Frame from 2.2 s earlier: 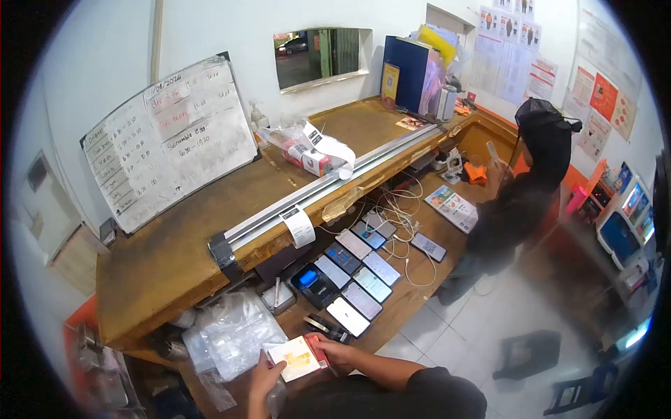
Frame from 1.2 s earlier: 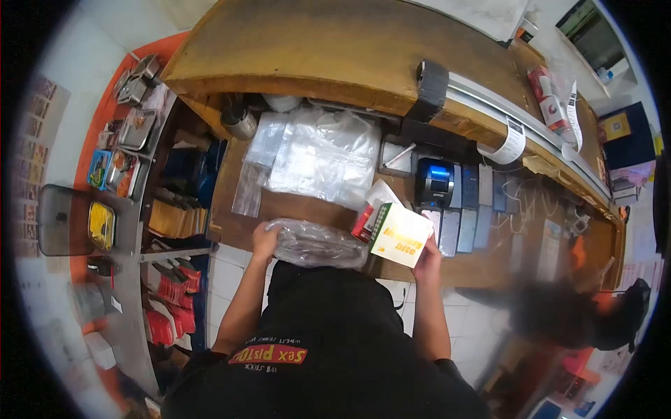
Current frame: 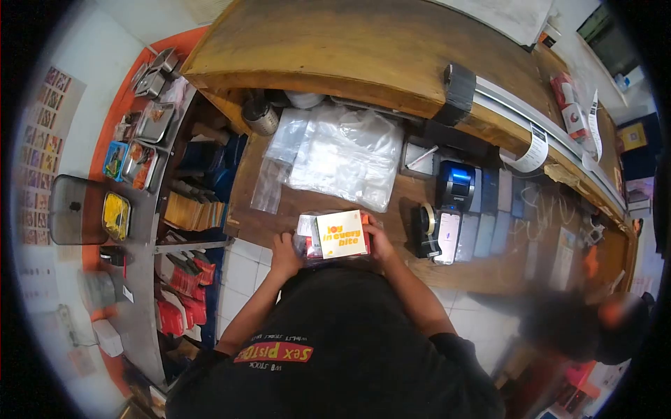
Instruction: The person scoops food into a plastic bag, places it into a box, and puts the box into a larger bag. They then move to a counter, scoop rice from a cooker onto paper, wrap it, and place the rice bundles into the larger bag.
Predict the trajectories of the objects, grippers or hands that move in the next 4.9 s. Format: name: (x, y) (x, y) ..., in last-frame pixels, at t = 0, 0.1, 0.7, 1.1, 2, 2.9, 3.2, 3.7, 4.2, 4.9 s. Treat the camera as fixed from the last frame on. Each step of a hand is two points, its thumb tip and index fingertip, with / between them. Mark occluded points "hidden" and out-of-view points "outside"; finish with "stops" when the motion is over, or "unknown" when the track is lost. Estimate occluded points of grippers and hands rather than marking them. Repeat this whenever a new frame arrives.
food box with yellow-lettered white top: (339, 235) (336, 235) (335, 232) (337, 229) (349, 228) (359, 229) (356, 225) (358, 231) (359, 234) (360, 257)
clear plastic carrier bag: (320, 239) (320, 241) (334, 239) (334, 236) (337, 227) (351, 231) (347, 229) (350, 232) (349, 230) (330, 234)
left hand: (297, 248)/(291, 235) (302, 250)/(295, 238) (302, 218)/(302, 221) (298, 215)/(300, 218) (282, 212)/(283, 212) (308, 230)/(306, 222) (295, 220)/(293, 215) (309, 215)/(307, 209) (308, 213)/(306, 205) (312, 225)/(315, 204)
right hand: (360, 224)/(356, 209) (360, 225)/(356, 210) (374, 231)/(379, 223) (378, 220)/(382, 213) (388, 228)/(390, 210) (365, 134)/(366, 129) (374, 135)/(370, 128) (410, 112)/(419, 101) (382, 193)/(370, 187) (329, 220)/(328, 216)

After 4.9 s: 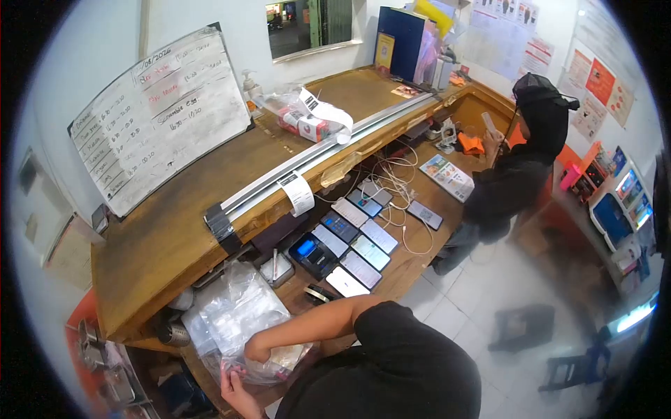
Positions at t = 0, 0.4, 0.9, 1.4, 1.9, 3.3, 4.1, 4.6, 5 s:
food box with yellow-lettered white top: (281, 361) (285, 346) (291, 353) (291, 353) (291, 353) (296, 337) stops
clear plastic carrier bag: (267, 366) (271, 357) (274, 358) (277, 353) (279, 348) (283, 341) stops
right hand: (263, 358)/(262, 356) (266, 375)/(258, 370) (285, 345)/(285, 332) unknown

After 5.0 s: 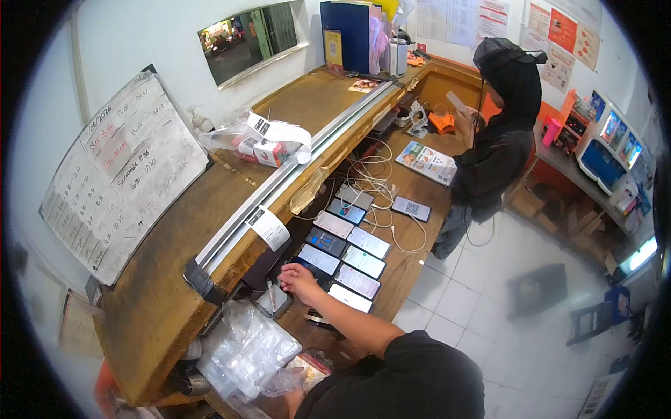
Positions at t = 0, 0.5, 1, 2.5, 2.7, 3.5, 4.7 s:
clear plastic carrier bag: (297, 375) (305, 371) (311, 371) (297, 370) (296, 371) (307, 371) (310, 371)
thin plastic tie: (283, 279) (388, 214) (417, 209) hidden hidden hidden hidden
left hand: (297, 368)/(285, 362) (302, 369)/(291, 363) (305, 371)/(295, 365) (305, 372)/(299, 364) (302, 379)/(297, 374) (307, 377)/(305, 374) (306, 373)/(304, 371)
right hand: (282, 273)/(281, 267) (380, 225)/(379, 216) (414, 213)/(414, 201) (304, 374)/(302, 371) (301, 374)/(300, 371) (306, 362)/(298, 359) (309, 367)/(300, 361)

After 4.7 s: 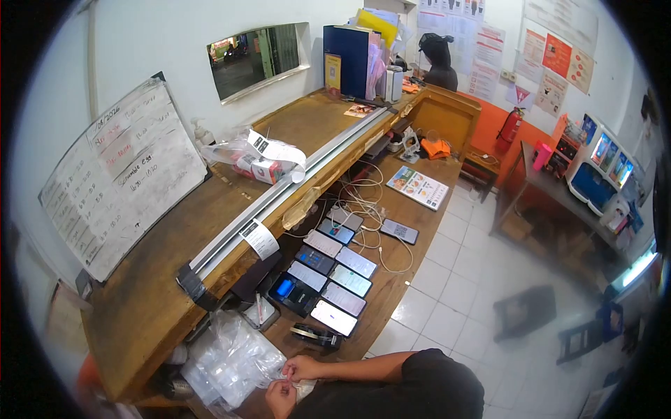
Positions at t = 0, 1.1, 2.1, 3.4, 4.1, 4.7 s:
food box with yellow-lettered white top: (303, 388) (299, 387) (280, 388) (275, 394) stops
clear plastic carrier bag: (294, 383) (291, 383) (277, 389) (275, 395) stops
long printed receipt: (259, 239) (259, 239) (269, 254) (339, 370) (353, 366) (297, 411)
left hand: (290, 384)/(288, 382) (294, 382)/(284, 378) (277, 393)/(240, 379) (332, 363)/(335, 358) (340, 354)/(344, 356) (281, 411)/(281, 409)
right hand: (293, 378)/(284, 372) (287, 381)/(279, 378) (277, 272)/(277, 267) (350, 371)/(354, 372) (360, 365)/(366, 366) (302, 395)/(308, 394)

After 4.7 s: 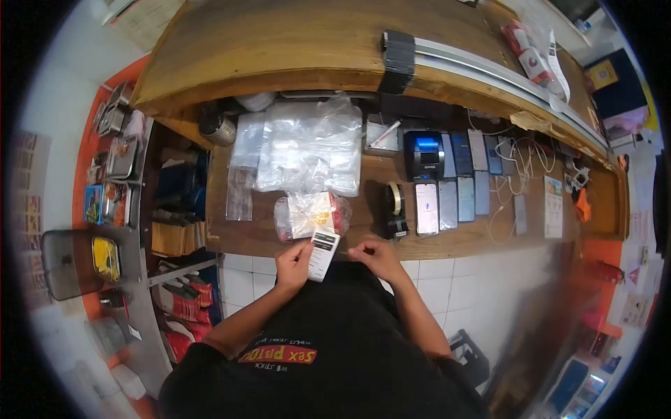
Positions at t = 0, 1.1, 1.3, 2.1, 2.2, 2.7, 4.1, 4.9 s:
food box with yellow-lettered white top: (312, 214) (308, 209) (303, 133) (285, 24) (285, 24) hidden hidden hidden
clear plastic carrier bag: (311, 214) (302, 207) (296, 123) (275, 24) (275, 24) hidden hidden hidden
long printed receipt: (322, 253) (295, 227) (288, 172) hidden hidden hidden hidden hidden
black mesh food cover: hidden (66, 265) (66, 265) (66, 265) (66, 265) (58, 266) (109, 270) (109, 270)
small white paper slip: hidden (134, 333) (134, 333) (134, 333) (134, 333) (134, 333) (140, 322) (118, 283)
left hand: (313, 243)/(314, 241) (268, 228)/(263, 211) (190, 219)/(169, 172) (70, 280)/(62, 277) (54, 282)/(46, 282) (51, 288)/(48, 285) (132, 326)/(131, 325) (109, 293)/(106, 286)
right hand: (352, 250)/(355, 253) (328, 218)/(327, 197) (319, 175)/(336, 139) (211, 251)/(216, 241) (203, 245)/(208, 238) (137, 271)/(142, 265) (123, 269)/(126, 269) (141, 246)/(149, 249)

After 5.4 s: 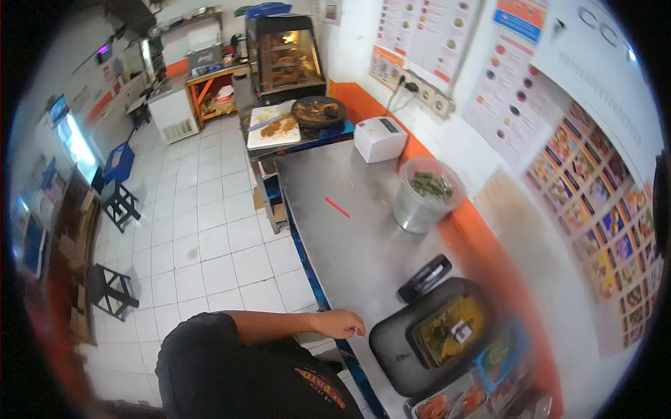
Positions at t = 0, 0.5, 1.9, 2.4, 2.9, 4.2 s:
small white paper slip: (356, 331) (248, 252) hidden hidden hidden hidden
left hand: (351, 330)/(362, 332) (234, 245)/(243, 244) unknown
right hand: (369, 379)/(362, 383) (308, 308)/(308, 310) unknown

